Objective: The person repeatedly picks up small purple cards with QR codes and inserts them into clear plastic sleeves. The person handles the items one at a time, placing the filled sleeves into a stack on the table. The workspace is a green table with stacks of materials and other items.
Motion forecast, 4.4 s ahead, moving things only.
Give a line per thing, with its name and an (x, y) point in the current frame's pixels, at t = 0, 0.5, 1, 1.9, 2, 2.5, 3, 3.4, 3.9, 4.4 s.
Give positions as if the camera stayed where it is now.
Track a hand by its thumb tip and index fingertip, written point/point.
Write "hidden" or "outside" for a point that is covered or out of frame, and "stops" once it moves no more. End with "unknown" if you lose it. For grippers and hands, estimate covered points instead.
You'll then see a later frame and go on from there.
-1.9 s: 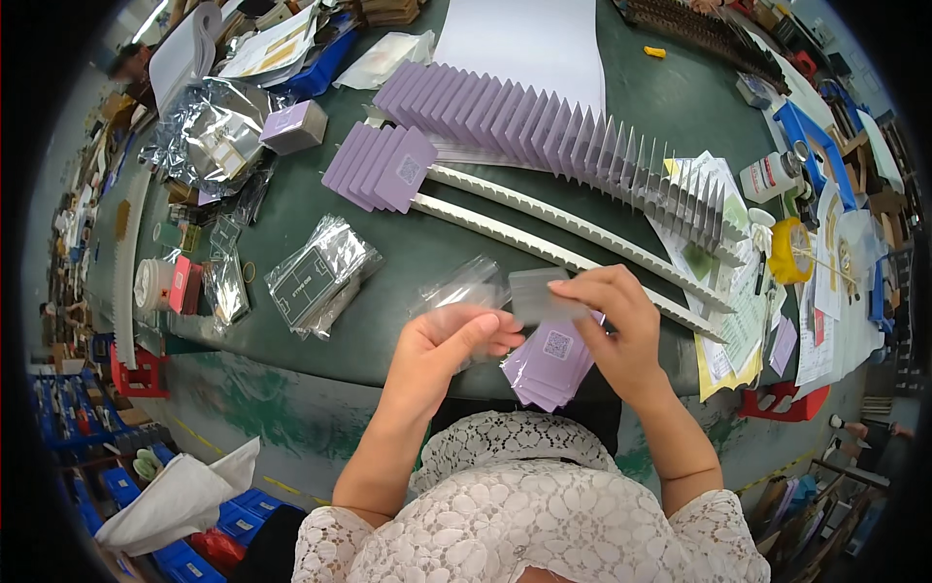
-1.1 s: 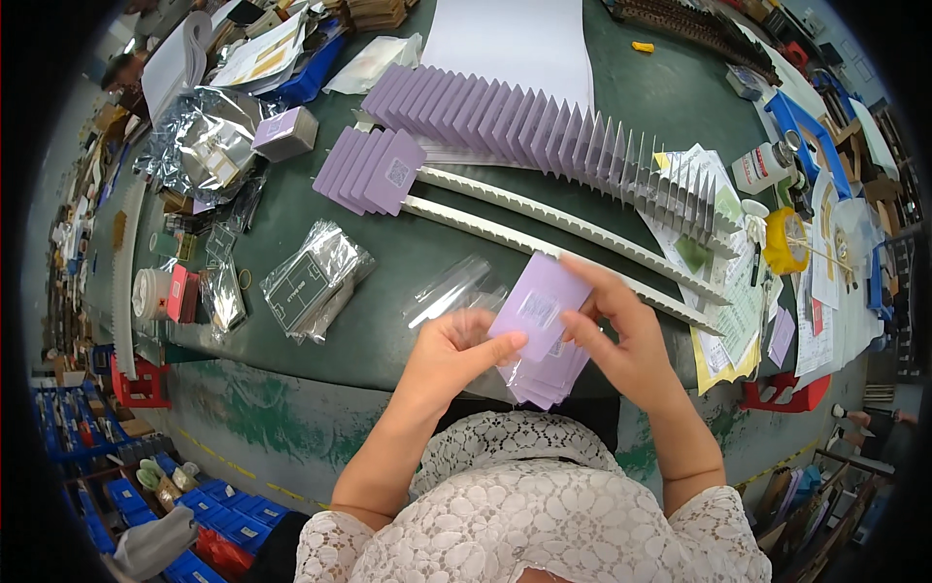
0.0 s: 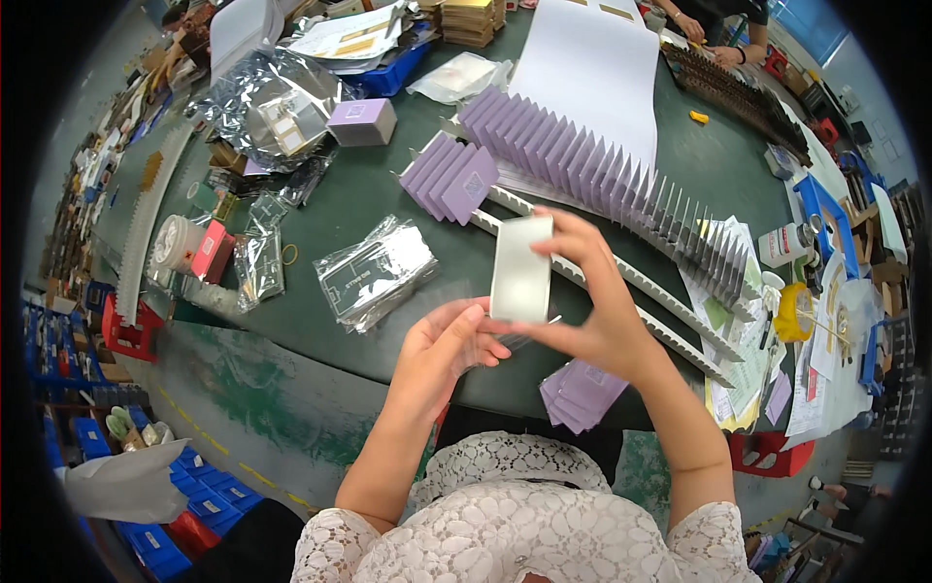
purple QR card: (521, 270) (590, 318) (624, 299) (590, 375) (590, 375) (590, 375) (590, 375) (590, 375) hidden hidden
purple QR card: (470, 184) (470, 184) (470, 184) (470, 184) (470, 184) (508, 271) (568, 311) (635, 312) (609, 346) (588, 359)
stack of sleeved purple cards: (581, 395) (581, 395) (581, 395) (581, 395) (581, 395) (581, 395) (581, 395) (581, 395) (581, 395) (589, 374)
clear plastic sleeve: (481, 332) (514, 326) (555, 355) (590, 375) (590, 375) (590, 375) (590, 375) (590, 375) hidden hidden
clear plastic sleeve: hidden hidden hidden (472, 292) (471, 306) (447, 312) (508, 339) (552, 374) (564, 395) (587, 359)
left hand: (474, 310)/(495, 303) (543, 335)/(555, 326) (564, 356)/(567, 359) (481, 266)/(481, 268) (476, 291)/(481, 300) (462, 303)/(478, 302) (531, 330)/(533, 321) (564, 359)/(562, 362) (579, 366)/(577, 367) (600, 393)/(568, 334)
right hand: (524, 325)/(540, 246) (612, 332)/(614, 311) (646, 321)/(645, 309) (588, 318)/(601, 262) (526, 263)/(543, 194) (510, 327)/(517, 249) (600, 346)/(608, 305) (654, 326)/(657, 309) (631, 360)/(633, 311) (645, 404)/(653, 374)

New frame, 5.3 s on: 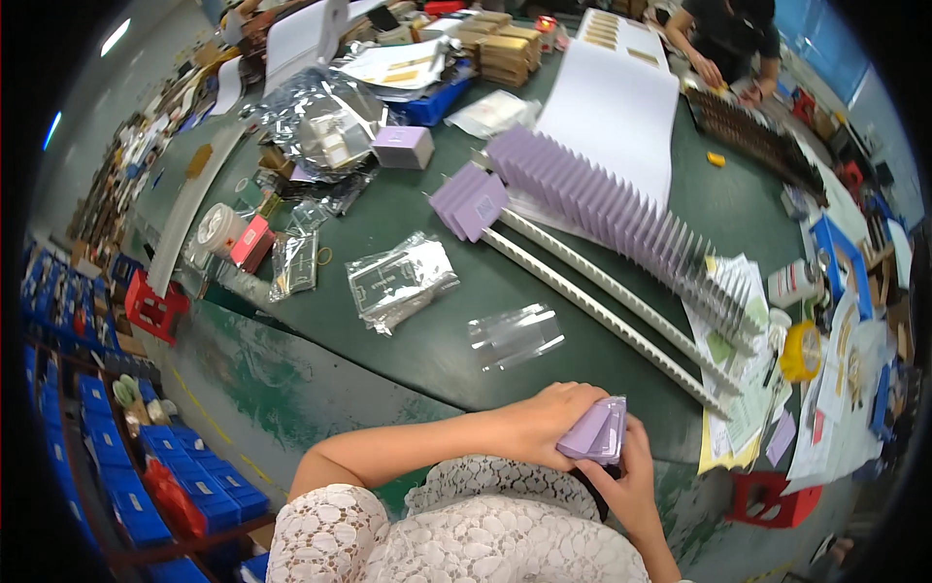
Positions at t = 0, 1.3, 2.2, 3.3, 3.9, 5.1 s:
stack of sleeved purple cards: (596, 431) (565, 409) (565, 395) (405, 129) (398, 135) (402, 128)
left hand: (573, 465)/(611, 397) (569, 445)/(572, 339) (575, 429)/(583, 343) (386, 158)/(408, 124) (366, 162)/(393, 125) (522, 336)/(516, 305)
right hand: (575, 469)/(602, 424) (552, 441)/(570, 364) (572, 432)/(596, 369) (581, 424)/(581, 405) (583, 424)/(581, 405) (567, 320)/(569, 280)

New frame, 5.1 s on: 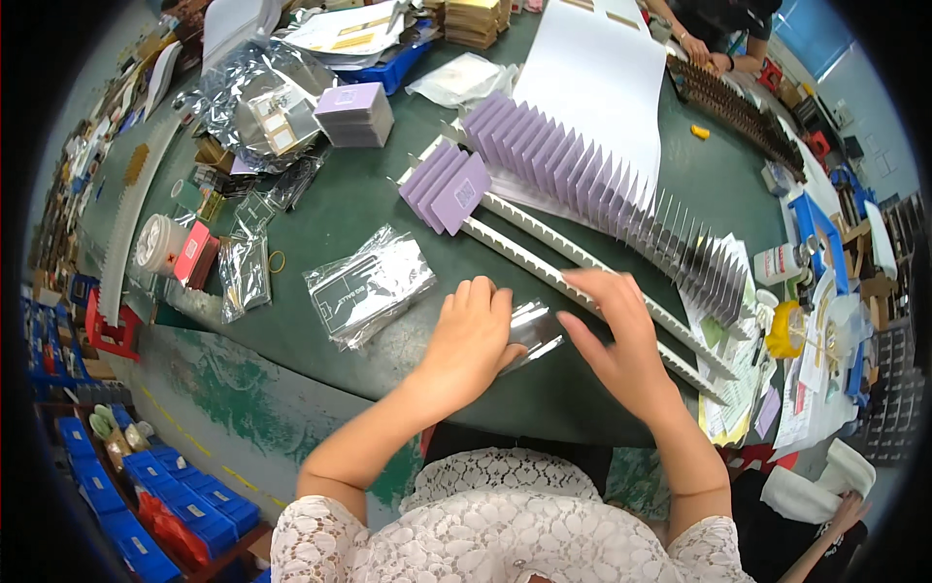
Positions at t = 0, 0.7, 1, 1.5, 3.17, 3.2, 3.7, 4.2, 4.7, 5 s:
purple QR card: (463, 194) (556, 308) (582, 355) (644, 367) (590, 383) (593, 380) (564, 386) (567, 371) stops
purple QR card: hidden (455, 187) (455, 187) (455, 187) (455, 187) (455, 187) (455, 187) (405, 172) (563, 382) (602, 373)
bunch of clear plastic sleeves: (524, 334) (470, 337) (527, 350) (560, 373) (550, 383) (546, 381) (488, 353) (404, 376) (477, 351) (559, 372)
left hand: (517, 338)/(508, 305) (494, 336)/(508, 335) (550, 363)/(551, 365) (577, 363)/(573, 367) (574, 398)/(571, 397) (573, 398)/(569, 394) (498, 340)/(500, 327) (416, 355)/(423, 340) (490, 359)/(488, 340) (572, 385)/(565, 372)
right hand: (571, 322)/(574, 280) (538, 368)/(576, 289) (576, 395)/(604, 344) (662, 397)/(659, 379) (625, 399)/(624, 361) (628, 396)/(630, 352) (574, 369)/(584, 326) (388, 206)/(421, 145) (536, 430)/(574, 376) (606, 423)/(626, 401)

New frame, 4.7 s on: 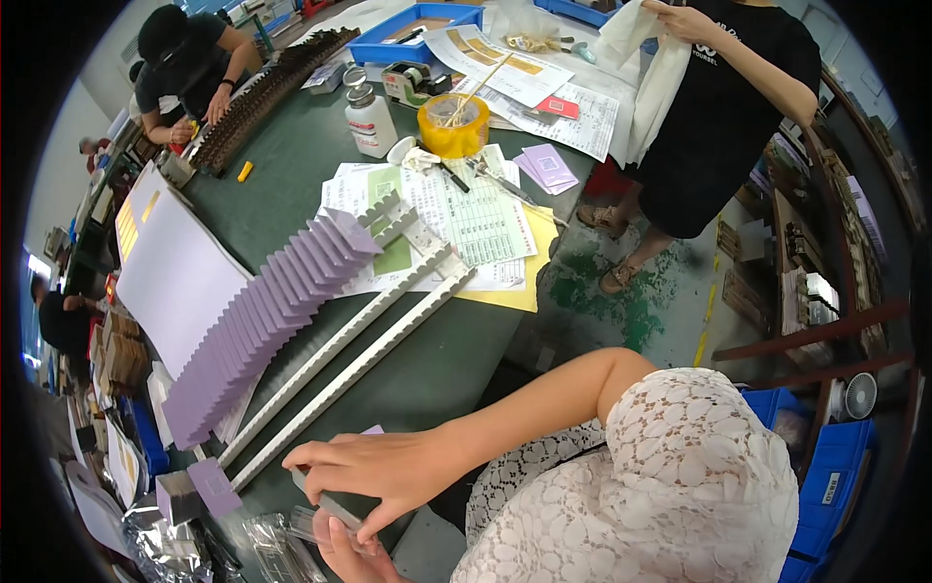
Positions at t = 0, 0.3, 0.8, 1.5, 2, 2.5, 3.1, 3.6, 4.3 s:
purple QR card: (332, 504) (350, 452) (379, 433) (362, 444) (373, 473) (364, 471) stops
purple QR card: (216, 487) (216, 487) (216, 487) (216, 487) (214, 487) (297, 448) (364, 405) (366, 420) (371, 426)
bunch of clear plastic sleeves: (320, 528) (336, 493) (348, 490) (356, 494) (213, 519) (326, 513) (320, 518) (347, 493) (342, 494)
left hand: (328, 523)/(326, 506) (353, 482)/(347, 478) (371, 478)/(374, 470) (374, 477)/(374, 471) (215, 514)/(220, 523) (305, 500)/(288, 491) (319, 494)/(333, 467) (365, 480)/(367, 469) (359, 477)/(355, 462)
right hand: (375, 532)/(325, 498) (400, 465)/(365, 458) (409, 427)/(365, 417) (371, 431)/(346, 409) (389, 445)/(363, 433) (352, 449)/(310, 456) (387, 396)/(360, 398) (388, 408)/(361, 412) (393, 417)/(364, 419)

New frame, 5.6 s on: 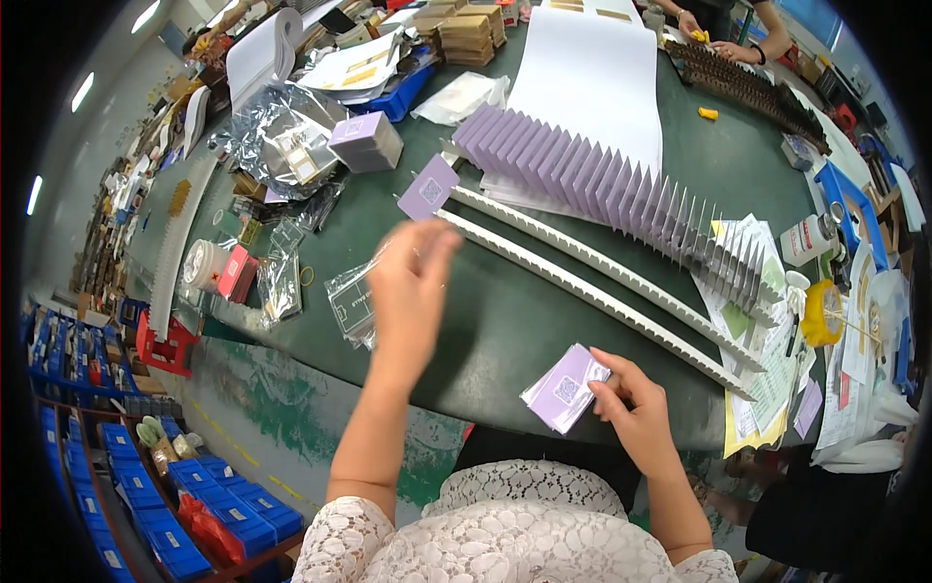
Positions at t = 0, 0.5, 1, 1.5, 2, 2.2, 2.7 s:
purple QR card: (428, 189) (594, 316) (638, 347) (667, 352) (648, 350) (626, 357) (567, 386)
clear plastic sleeve: (400, 251) (527, 368) (522, 367) (566, 391) (569, 390) (558, 403) (566, 386)
left hand: (454, 239)/(446, 229) (550, 339)/(559, 331) (541, 361)/(561, 359) (570, 403)/(572, 405) (581, 408)/(582, 405) (577, 394)/(578, 392) (563, 376)/(563, 361)
right hand: (598, 388)/(596, 358) (610, 372)/(601, 343) (649, 379)/(653, 366) (674, 382)/(689, 365) (662, 381)/(672, 363) (639, 380)/(654, 337) (704, 352)/(731, 294)

